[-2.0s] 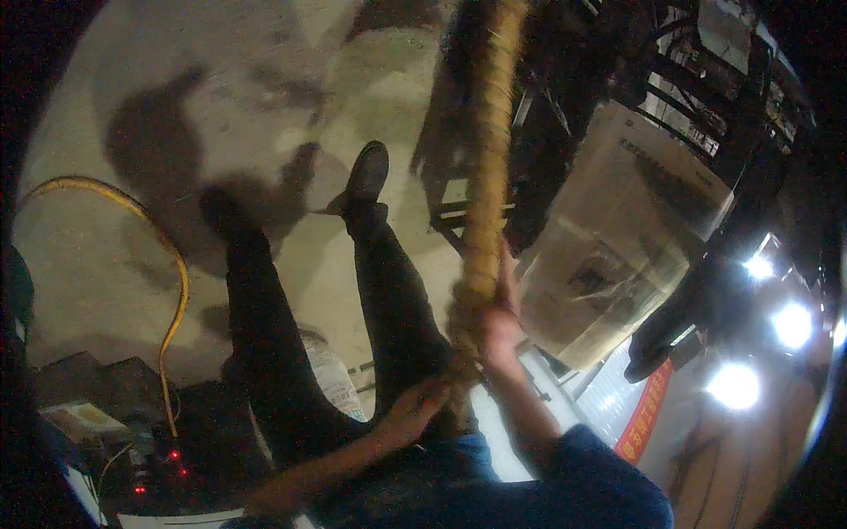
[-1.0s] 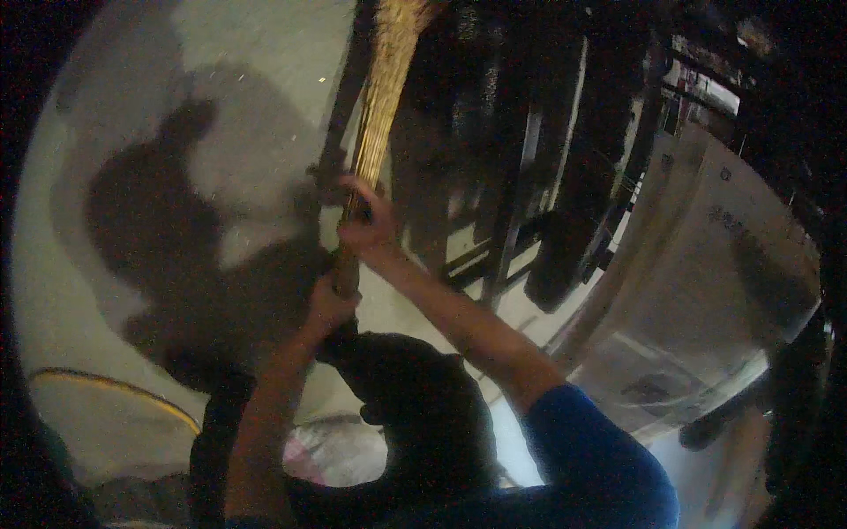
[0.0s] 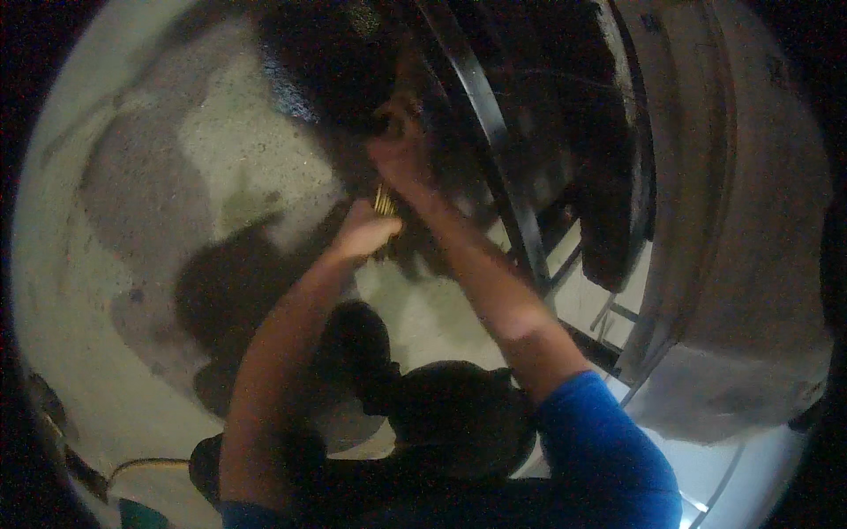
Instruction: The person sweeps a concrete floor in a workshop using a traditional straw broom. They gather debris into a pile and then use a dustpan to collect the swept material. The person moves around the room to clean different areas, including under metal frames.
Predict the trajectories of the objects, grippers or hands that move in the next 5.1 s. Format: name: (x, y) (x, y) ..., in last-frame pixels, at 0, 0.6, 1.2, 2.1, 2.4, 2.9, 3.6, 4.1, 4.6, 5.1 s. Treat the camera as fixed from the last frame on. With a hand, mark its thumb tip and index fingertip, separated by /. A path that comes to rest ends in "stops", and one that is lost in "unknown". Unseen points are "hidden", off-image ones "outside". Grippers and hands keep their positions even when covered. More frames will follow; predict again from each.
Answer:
straw broom: (400, 122) (461, 208) (402, 256) (449, 242) (381, 163) (399, 101) (445, 207) (457, 243) (406, 290) (448, 208)
left hand: (394, 223)/(387, 220) (417, 266)/(415, 250) (261, 382)/(258, 357) (366, 316)/(368, 294) (348, 310)/(345, 290) (359, 207)/(350, 204) (411, 266)/(402, 266) (383, 319)/(379, 301) (317, 346)/(325, 330) (387, 262)/(384, 250)
right hand: (371, 149)/(376, 117) (457, 203)/(458, 184) (388, 272)/(388, 247) (449, 221)/(458, 209) (351, 183)/(363, 149) (383, 91)/(384, 80) (450, 190)/(458, 177) (439, 244)/(444, 228) (396, 314)/(397, 291) (453, 187)/(461, 180)

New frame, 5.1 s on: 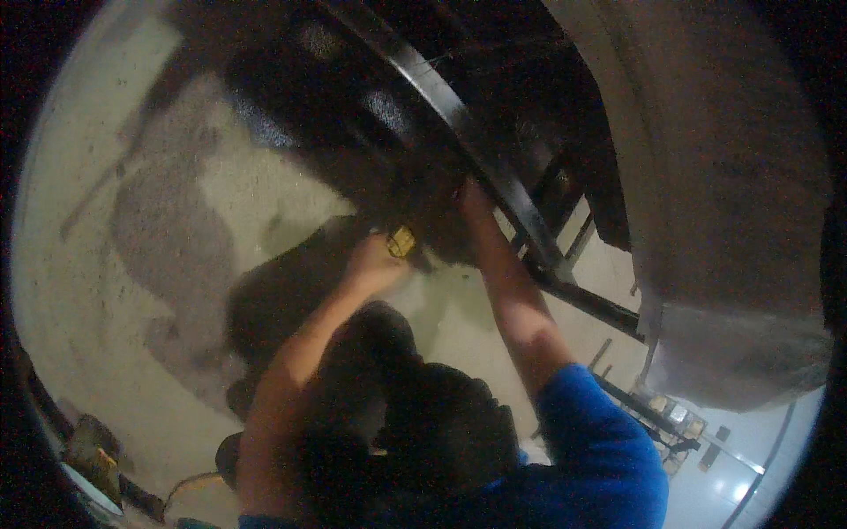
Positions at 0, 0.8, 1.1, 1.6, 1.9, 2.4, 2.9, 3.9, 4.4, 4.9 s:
straw broom: (457, 198) (444, 277) (434, 331) (455, 424) (449, 309) (514, 181) (497, 260) (480, 147) (518, 322) (568, 326)
left hand: (400, 259)/(397, 249) (358, 375)/(347, 354) (338, 464)/(327, 448) outside (388, 420)/(376, 394) (471, 259)/(465, 238) (499, 392)/(479, 378) (450, 227)/(438, 212) (589, 501)/(558, 486) (366, 430)/(358, 422)
right hand: (461, 176)/(469, 168) (449, 269)/(440, 262) (432, 324)/(419, 318) (454, 400)/(438, 398) (453, 292)/(439, 290) (522, 163)/(510, 157) (484, 267)/(484, 257) (477, 123)/(477, 119) (546, 396)/(549, 385) (611, 384)/(597, 371)

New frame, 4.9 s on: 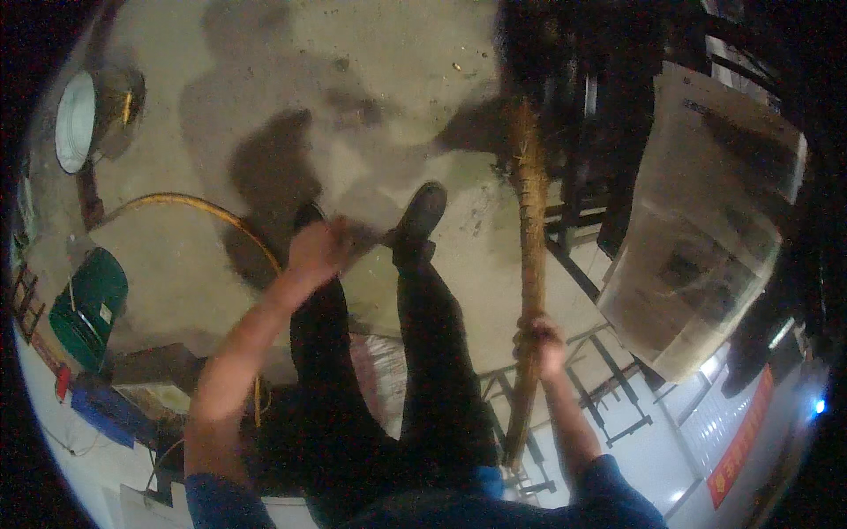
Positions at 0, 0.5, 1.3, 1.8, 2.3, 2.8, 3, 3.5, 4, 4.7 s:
straw broom: (533, 271) (532, 245) (533, 277) (490, 267) (446, 206) (505, 223) (510, 296) (467, 296) (453, 291) (461, 305)
small brass fitting: (457, 66) (457, 66) (449, 99) (454, 131) (621, 235) (708, 310) (722, 347) (706, 392) (707, 413) (722, 399)
left hand: (344, 239)/(340, 233) (418, 75)/(415, 69) (436, 109)/(434, 98) (433, 143)/(429, 128) (513, 132)/(500, 149) (673, 249)/(654, 257) (703, 295)/(683, 295) (697, 340)/(673, 353) (700, 364)/(681, 361) (700, 367)/(689, 345)
right hand: (540, 336)/(532, 324) (538, 339)/(539, 330) (542, 367)/(533, 372) (496, 397)/(495, 382) (472, 271)/(455, 267) (521, 257)/(504, 250) (513, 337)/(497, 321) (455, 336)/(453, 332) (444, 326)/(441, 323) (446, 342)/(437, 323)

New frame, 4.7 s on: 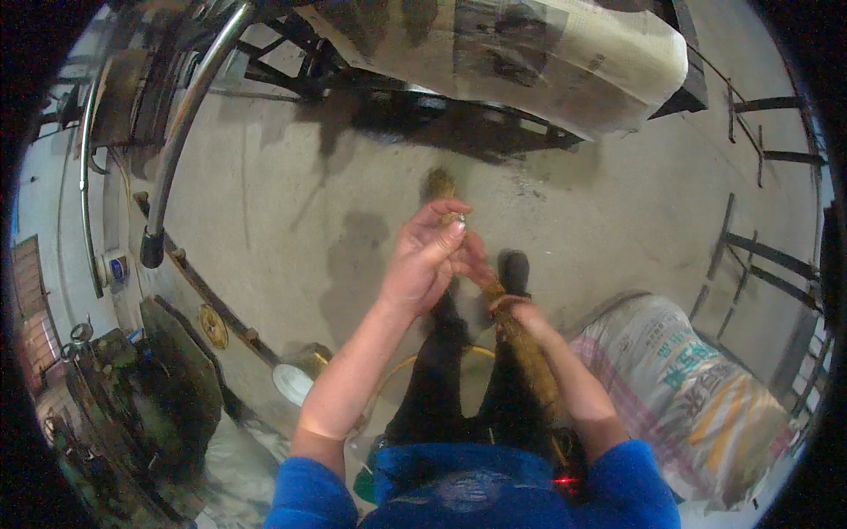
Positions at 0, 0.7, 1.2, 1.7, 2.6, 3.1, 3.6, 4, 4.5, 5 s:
straw broom: (495, 288) (468, 213) (571, 267) (622, 256) (666, 253) (697, 210) (689, 224) (696, 207) (693, 238) (723, 161)
small brass fitting: (461, 222) hidden hidden hidden hidden hidden hidden hidden hidden outside
left hand: (456, 223)/(467, 208) (355, 323)/(356, 320) (375, 358)/(377, 355) (458, 345)/(454, 343) (548, 329)/(546, 323) (606, 266)/(601, 259) (756, 58)/(755, 45) unknown
right hand: (509, 311)/(495, 308) (486, 208)/(481, 216) (594, 292)/(589, 293) (637, 263)/(628, 266) (672, 269)/(668, 267) (698, 231)/(697, 234) (692, 242)/(692, 244) (700, 246)/(694, 236) (699, 236)/(691, 235) (727, 166)/(719, 160)

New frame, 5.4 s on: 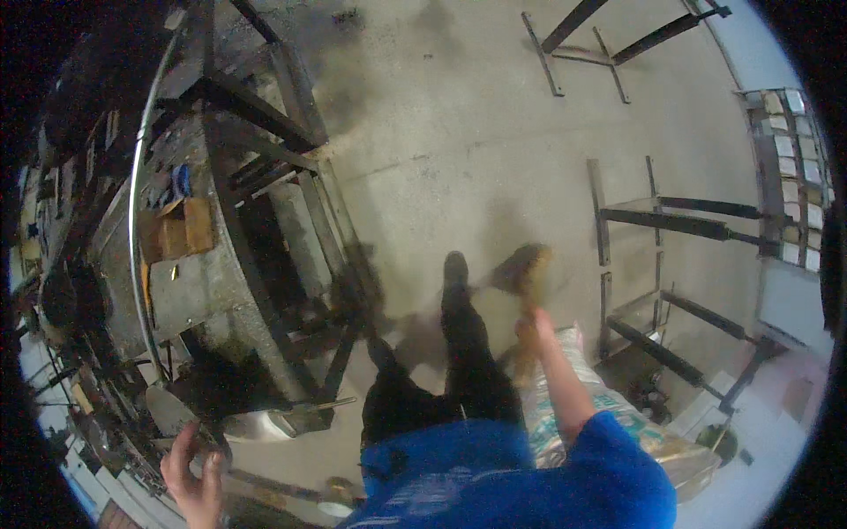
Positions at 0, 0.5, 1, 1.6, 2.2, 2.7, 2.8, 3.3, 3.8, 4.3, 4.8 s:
straw broom: (529, 311) (527, 187) (506, 187) (486, 145) (502, 194) (459, 7) (451, 17) (472, 68) (412, 80) (389, 86) (375, 86)
left hand: (212, 459)/(188, 430) (307, 433)/(298, 404) (432, 429)/(425, 408) (557, 364)/(547, 354) (599, 318)/(587, 312) (593, 197)/(580, 197) (600, 195)/(587, 195) (600, 193)/(593, 198) (537, 40)/(533, 50) (503, 34)/(501, 42) (469, 27)/(472, 34)
right hand: (531, 305)/(524, 307) (543, 220)/(536, 194) (528, 206)/(511, 180) (494, 142)/(493, 145) (517, 172)/(511, 183) (467, 5)/(465, 10) (475, 13)/(468, 19) (483, 56)/(478, 66) (466, 63)/(432, 65) (435, 74)/(400, 75) (411, 71)/(381, 75)

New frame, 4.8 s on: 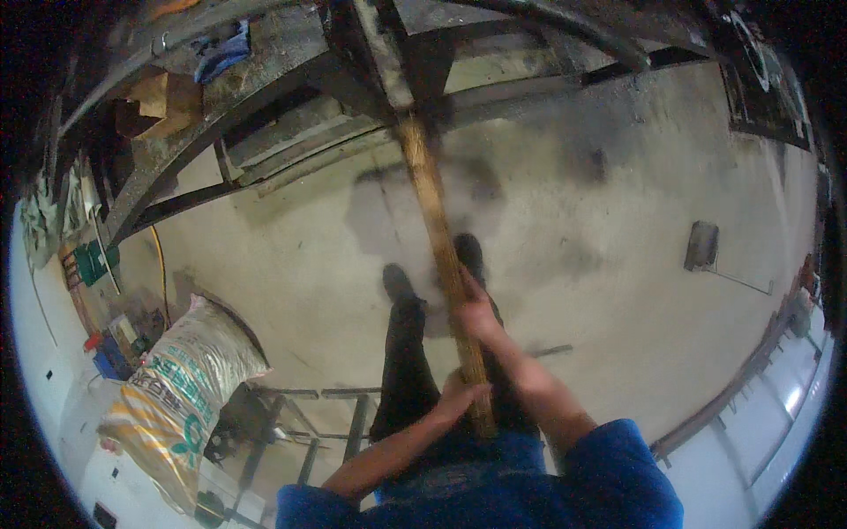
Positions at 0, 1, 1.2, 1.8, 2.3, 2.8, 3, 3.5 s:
straw broom: (446, 258) (437, 206) (447, 224) (460, 231) (481, 271) (337, 306) (353, 277) (505, 289)
left hand: (487, 382)/(483, 379) (490, 277)/(506, 281) (518, 314)/(523, 317) (530, 339)/(531, 337) (544, 382)/(542, 380) (368, 411)/(371, 402) (329, 415)/(330, 409) (354, 409)/(353, 402)
right hand: (453, 306)/(461, 264) (447, 226)/(446, 221) (454, 236)/(451, 234) (469, 248)/(469, 244) (499, 300)/(490, 260) (344, 303)/(333, 291) (358, 275)/(347, 263) (518, 307)/(508, 280)

